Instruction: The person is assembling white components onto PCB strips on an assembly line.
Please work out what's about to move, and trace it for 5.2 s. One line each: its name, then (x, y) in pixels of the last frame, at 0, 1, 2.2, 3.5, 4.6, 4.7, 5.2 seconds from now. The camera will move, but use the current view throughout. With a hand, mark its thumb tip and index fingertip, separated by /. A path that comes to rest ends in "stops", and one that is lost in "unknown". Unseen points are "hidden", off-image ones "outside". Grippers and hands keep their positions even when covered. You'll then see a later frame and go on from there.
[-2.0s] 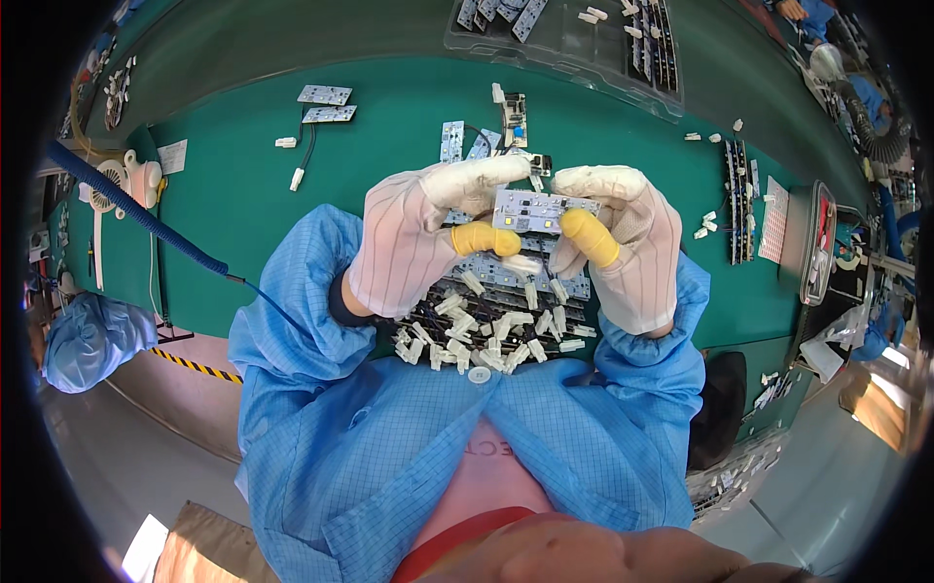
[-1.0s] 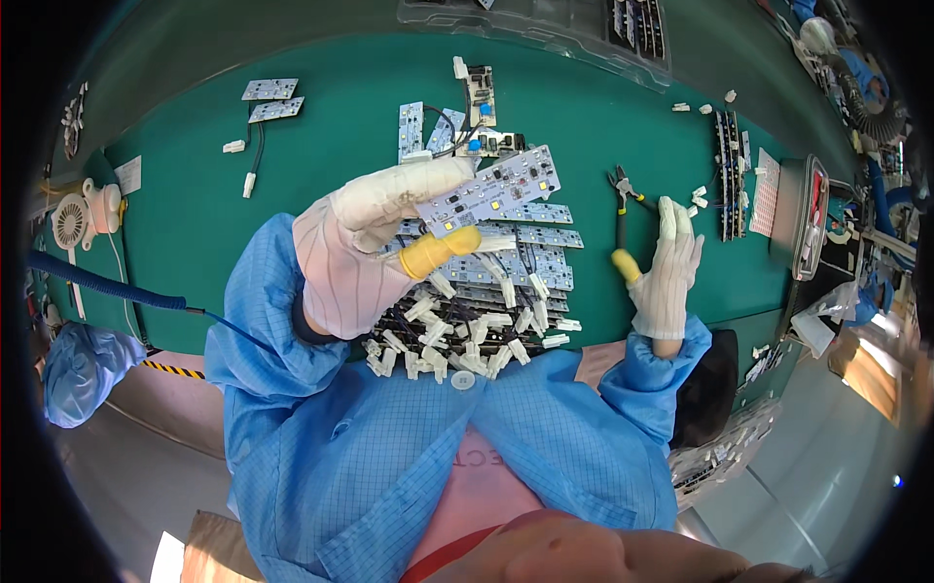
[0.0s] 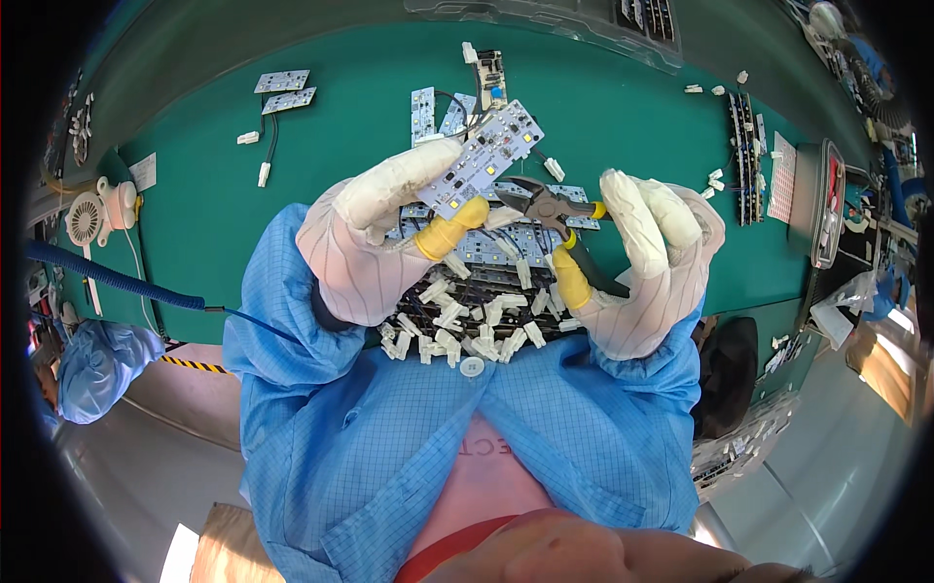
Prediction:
white LED circuit board with wire: (480, 159) (486, 163) (480, 162) (477, 157) (518, 195) (520, 200) (507, 163)
black and yellow cutting pliers: (555, 213) (548, 211) (540, 207) (660, 159) hidden hidden hidden
left hand: (467, 218)/(446, 154) (470, 219)/(455, 158) (465, 212)/(445, 156) (466, 206)/(439, 125) (465, 280)/(474, 131) (466, 275)/(471, 126) (471, 200)/(489, 85)
right hand: (569, 252)/(611, 186) (564, 244)/(599, 180) (558, 240)/(591, 173) (635, 199)/(687, 146) (556, 243)/(608, 118) (551, 246)/(618, 111) (541, 218)/(591, 91)

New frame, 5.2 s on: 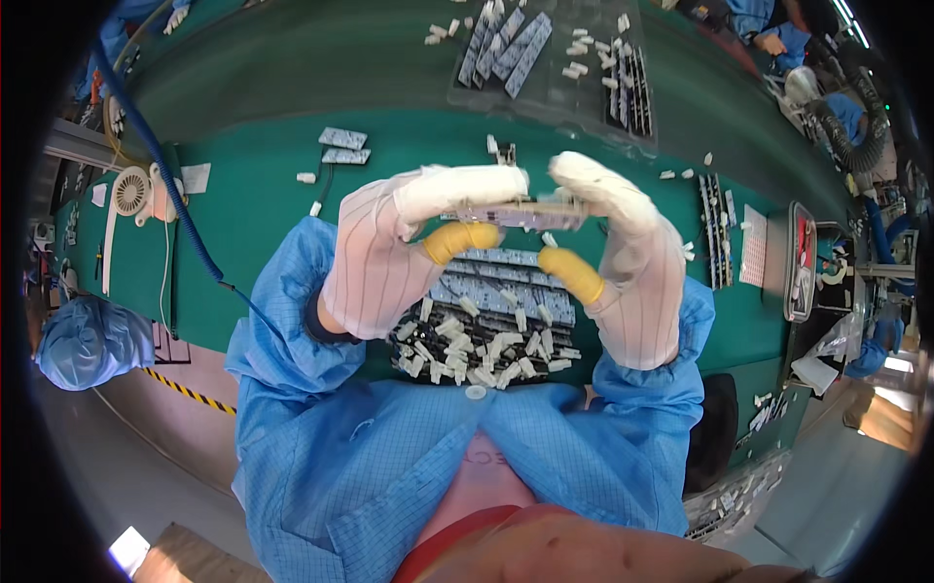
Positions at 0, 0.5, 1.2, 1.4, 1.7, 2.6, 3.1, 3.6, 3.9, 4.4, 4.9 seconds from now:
white LED circuit board with wire: (518, 214) (524, 243) (517, 244) (529, 245) (518, 244) (726, 288) (757, 474) hidden hidden hidden hidden
white LED circuit board with wire: (506, 154) (506, 154) (506, 154) (506, 154) (506, 154) (506, 154) (506, 154) (506, 154) (515, 179) (568, 219) (515, 229)
left hand: (493, 239)/(512, 166) (495, 276)/(498, 207) (483, 266)/(480, 202) (494, 266)/(499, 205) (488, 265)/(488, 204) (431, 224)/(454, 174) (424, 218)/(448, 181) (463, 236)/(484, 216) (454, 220)/(455, 197) (503, 254)/(493, 156) (492, 268)/(486, 206)
right hand: (537, 252)/(568, 172) (550, 254)/(543, 209) (547, 283)/(539, 215) (562, 273)/(553, 209) (549, 290)/(545, 210) (742, 324)/(733, 298) (766, 480)/(769, 469) (601, 192)/(596, 170) (523, 163)/(498, 143) (582, 227)/(571, 210) (536, 275)/(542, 209)

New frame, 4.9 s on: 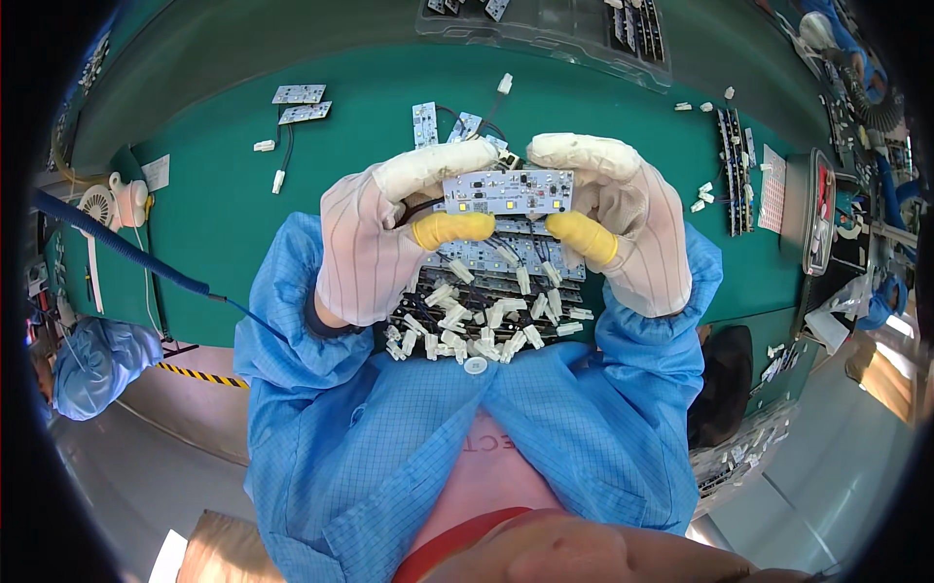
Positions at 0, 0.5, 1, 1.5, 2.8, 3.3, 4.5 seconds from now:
white LED circuit board with wire: (508, 192) (507, 199) (517, 204) (516, 202) (519, 206) (510, 200) (287, 81)
white LED circuit board with wire: (501, 156) (501, 156) (501, 156) (501, 156) (501, 156) (501, 156) (516, 113)
left hand: (485, 228)/(471, 152) (482, 241)/(472, 157) (475, 230)/(468, 155) (473, 223)/(474, 150) (470, 223)/(477, 150) (465, 223)/(459, 157) (222, 107)/(228, 60)
right hand: (539, 235)/(543, 149) (542, 236)/(541, 157) (549, 243)/(554, 157) (548, 246)/(557, 159) (543, 268)/(562, 177) (544, 241)/(546, 172) (539, 137)/(527, 106)

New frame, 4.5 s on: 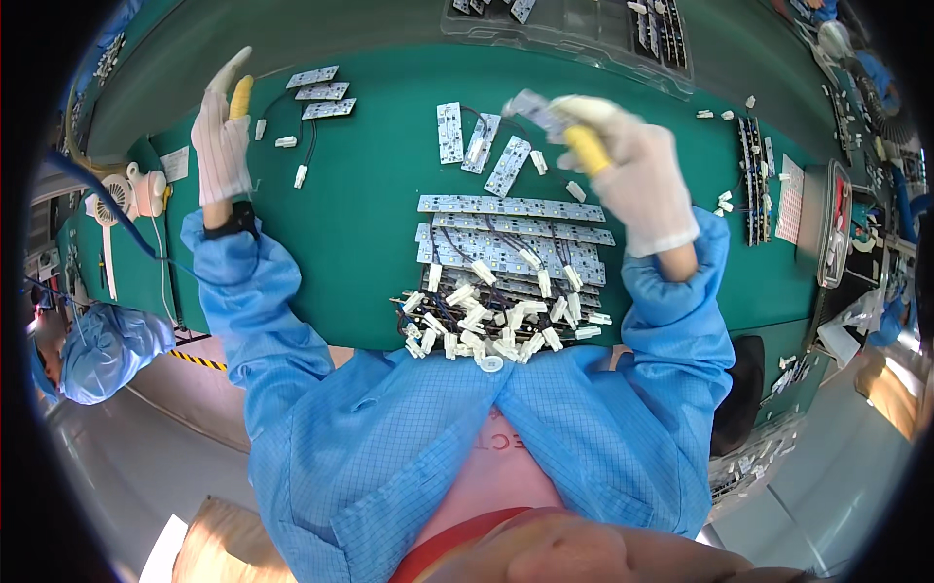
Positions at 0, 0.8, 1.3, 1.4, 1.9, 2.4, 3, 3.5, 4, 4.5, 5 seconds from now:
white LED circuit board with wire: (544, 117) (538, 191) (534, 191) (536, 193) (525, 196) (523, 194) (525, 189) (510, 151) (327, 53) (325, 57) (323, 62)
white LED circuit board with wire: (508, 166) (508, 166) (508, 166) (508, 166) (508, 166) (508, 166) (508, 166) (508, 166) (508, 166) (622, 168) (493, 178)
left hand: (252, 96)/(259, 50) (503, 228)/(497, 152) (507, 231)/(505, 160) (507, 231)/(504, 162) (495, 226)/(493, 153) (496, 229)/(494, 153) (497, 223)/(499, 165) (469, 146)/(481, 113) (289, 72)/(310, 49) (382, 108)/(411, 53) (505, 204)/(497, 158)
right hand: (565, 141)/(554, 110) (574, 215)/(564, 160) (578, 212)/(565, 152) (580, 215)/(569, 149) (564, 233)/(562, 165) (570, 235)/(567, 157) (585, 209)/(563, 164) (562, 182)/(562, 131) (532, 161)/(504, 148) (642, 185)/(618, 149) (537, 289)/(519, 157)

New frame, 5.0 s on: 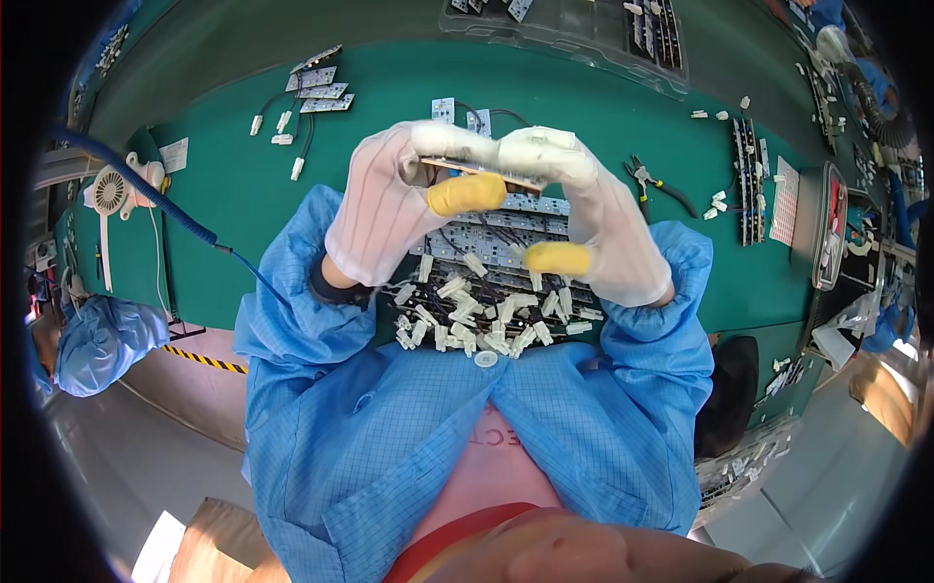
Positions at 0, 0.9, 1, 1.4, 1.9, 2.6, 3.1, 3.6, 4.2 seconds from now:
white LED circuit board with wire: (312, 77) (312, 77) (312, 77) (312, 77) (312, 77) (312, 77) (312, 77) (312, 77) (262, 22)
white LED circuit board with wire: (317, 58) (317, 58) (317, 58) (317, 58) (317, 58) (317, 58) (317, 58) (317, 58) (269, 19)
white LED circuit board with wire: (483, 173) (519, 183) (517, 185) (517, 190) (516, 189) (507, 194) (510, 174) (319, 63) (278, 18)
white LED circuit board with wire: (321, 90) (321, 90) (321, 90) (321, 90) (321, 90) (321, 90) (321, 90) (321, 90) (256, 23)
white LED circuit board with wire: (327, 103) (327, 103) (327, 103) (327, 103) (327, 103) (327, 103) (327, 103) (327, 103) (251, 28)
left hand: (495, 200)/(487, 155) (494, 211)/(486, 147) (496, 210)/(488, 147) (495, 212)/(494, 145) (489, 213)/(488, 141) (460, 194)/(464, 182) (489, 178)/(496, 145) (292, 77)/(303, 56) (282, 14)/(253, 6)
right hand: (527, 286)/(509, 153) (553, 213)/(559, 140) (553, 212)/(556, 142) (551, 219)/(561, 143) (540, 223)/(551, 150) (589, 194)/(547, 198) (555, 188)/(538, 158) (563, 163)/(542, 142) (567, 175)/(544, 157)

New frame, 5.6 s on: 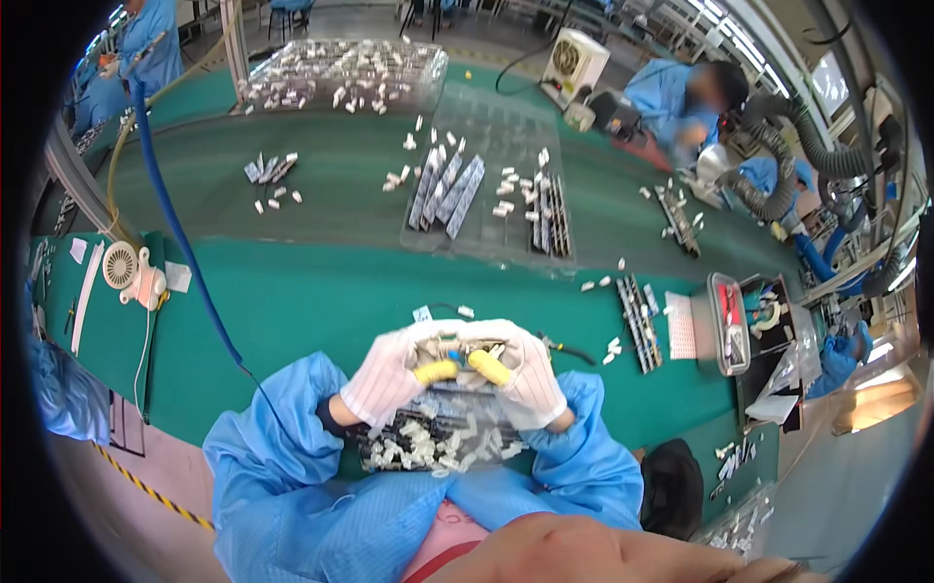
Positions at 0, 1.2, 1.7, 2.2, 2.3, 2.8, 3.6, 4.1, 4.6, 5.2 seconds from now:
white LED circuit board with wire: (460, 354) (469, 353) (467, 351) (464, 353) (466, 354) (465, 353) (465, 346) (459, 340) (398, 311) (343, 282)
white LED circuit board with wire: (423, 316) (423, 316) (423, 316) (423, 316) (423, 316) (423, 316) (423, 316) (423, 316) (423, 316) (465, 348)
left hand: (453, 367)/(456, 326) (459, 378)/(461, 321) (453, 380)/(454, 336) (452, 386)/(451, 338) (453, 386)/(454, 339) (450, 386)/(451, 340) (443, 374)/(443, 332) (443, 368)/(436, 325) (366, 307)/(376, 288) (464, 414)/(461, 323)
right hand: (465, 362)/(462, 331) (478, 360)/(477, 335) (490, 368)/(486, 327) (489, 375)/(486, 333) (489, 375)/(488, 332) (488, 374)/(489, 331) (486, 372)/(483, 330) (487, 358)/(476, 330) (462, 348)/(467, 303) (481, 346)/(487, 299)

